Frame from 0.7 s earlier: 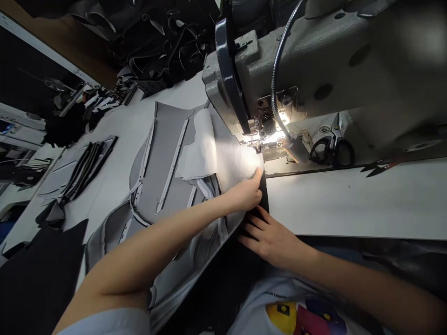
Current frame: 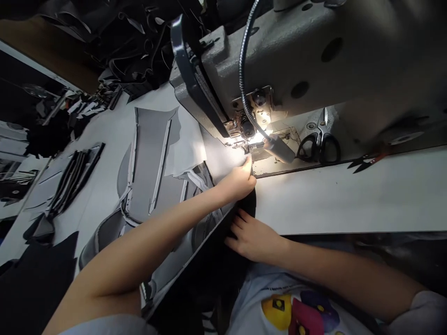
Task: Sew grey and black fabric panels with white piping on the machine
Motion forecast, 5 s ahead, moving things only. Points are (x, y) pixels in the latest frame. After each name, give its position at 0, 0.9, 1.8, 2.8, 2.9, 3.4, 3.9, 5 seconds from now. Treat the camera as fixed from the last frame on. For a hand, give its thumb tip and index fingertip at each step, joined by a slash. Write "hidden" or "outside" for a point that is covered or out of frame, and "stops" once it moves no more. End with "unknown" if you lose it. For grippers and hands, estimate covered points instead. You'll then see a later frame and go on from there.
grey and black fabric seat cover with white strips: (178, 191) (176, 190) (179, 194) (182, 181) (182, 180) (182, 176) (176, 184) (176, 186)
left hand: (249, 180)/(248, 157) (252, 188)/(249, 163) (242, 206)/(247, 175) (239, 185)/(248, 166) (237, 184)/(247, 161) (236, 180)/(248, 165) (245, 178)/(249, 165) (237, 189)/(248, 167)
right hand: (231, 244)/(225, 239) (226, 253)/(215, 249) (240, 229)/(233, 227) (255, 206)/(250, 204) (257, 198)/(247, 198) (267, 204)/(245, 199) (266, 218)/(250, 222) (246, 228)/(231, 226)

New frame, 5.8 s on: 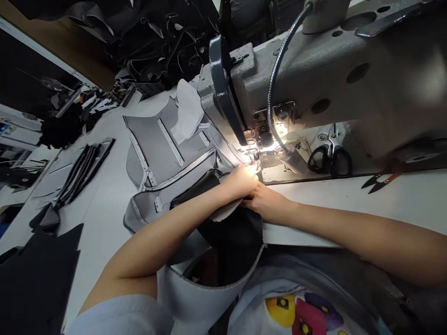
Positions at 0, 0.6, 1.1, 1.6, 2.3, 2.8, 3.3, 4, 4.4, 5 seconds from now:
grey and black fabric seat cover with white strips: (192, 177) (196, 177) (194, 181) (191, 176) (179, 179) (181, 176) (185, 174) stops
right hand: (248, 208)/(235, 206) (248, 231)/(234, 229) (244, 227)/(232, 226) (248, 213)/(242, 211) (266, 170)/(258, 166) (265, 167)/(260, 163) (265, 167)/(258, 163) (263, 170)/(260, 163) (262, 169)/(258, 162) (262, 206)/(253, 203)

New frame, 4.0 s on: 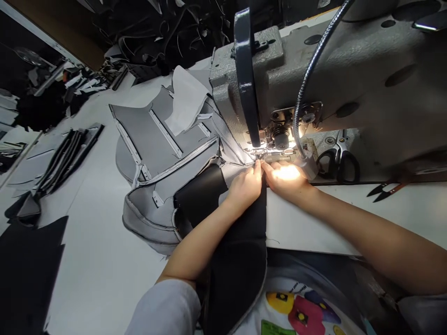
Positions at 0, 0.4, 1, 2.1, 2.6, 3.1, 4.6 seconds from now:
grey and black fabric seat cover with white strips: (187, 167) (188, 167) (188, 170) (186, 167) (186, 166) (188, 162) (167, 151)
left hand: (255, 176)/(256, 162) (254, 176)/(255, 161) (255, 173)/(260, 163) (260, 169)/(259, 170) (253, 190)/(258, 176) (253, 184)/(261, 161) (210, 166)/(224, 187)
right hand: (267, 171)/(264, 163) (267, 170)/(262, 162) (265, 209)/(256, 205) (265, 207)/(257, 202) (254, 234)/(240, 229) (264, 257)/(240, 235) (266, 172)/(258, 172)

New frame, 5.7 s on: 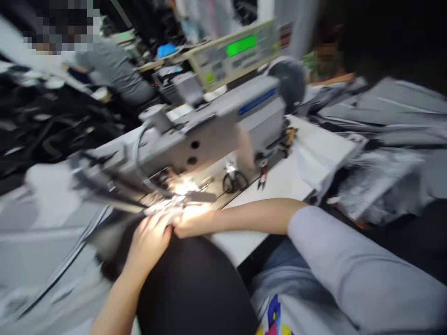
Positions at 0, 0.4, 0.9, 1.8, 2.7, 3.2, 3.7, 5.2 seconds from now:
grey and black fabric seat cover with white strips: (87, 256) (83, 250) (89, 253) (85, 257) outside outside outside outside
left hand: (169, 225)/(176, 216) (169, 221)/(178, 213) (177, 217)/(183, 213) (187, 213)/(188, 214) unknown

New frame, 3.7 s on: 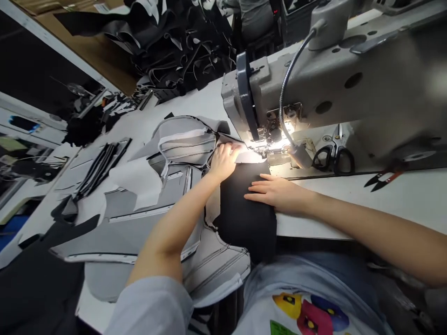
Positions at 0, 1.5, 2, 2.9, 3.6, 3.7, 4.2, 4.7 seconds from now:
grey and black fabric seat cover with white strips: (182, 209) (190, 199) (176, 201) (166, 220) (192, 200) (194, 201) (199, 199) (203, 207)
left hand: (233, 159)/(239, 148) (257, 170)/(264, 168) (243, 178)/(254, 168) (246, 203)/(253, 196) (249, 200)/(263, 183) (249, 198)/(263, 179) (254, 187)/(261, 169) (261, 166)/(264, 167)

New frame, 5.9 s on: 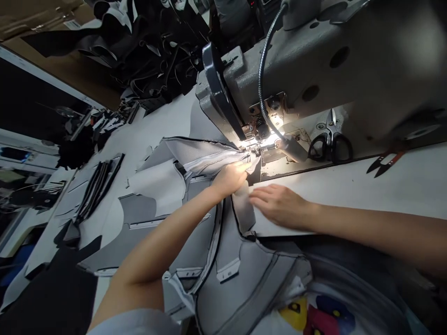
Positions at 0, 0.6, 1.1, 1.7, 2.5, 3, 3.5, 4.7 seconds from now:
grey and black fabric seat cover with white strips: (196, 219) (199, 216) (204, 214) (203, 217) (202, 215) (191, 211) (189, 210) (201, 220)
left hand: (245, 171)/(252, 165) (254, 164)/(257, 167) (251, 164)/(256, 162) (254, 162)/(258, 165) (252, 157)/(251, 163) (251, 156)/(252, 162) (251, 153)/(253, 159) (199, 227)/(189, 237)
right hand: (259, 209)/(249, 205) (265, 178)/(260, 171) (268, 174)/(260, 171) (267, 171)/(262, 168) (266, 170)/(263, 161) (267, 169)/(263, 161) (270, 169)/(266, 166) unknown

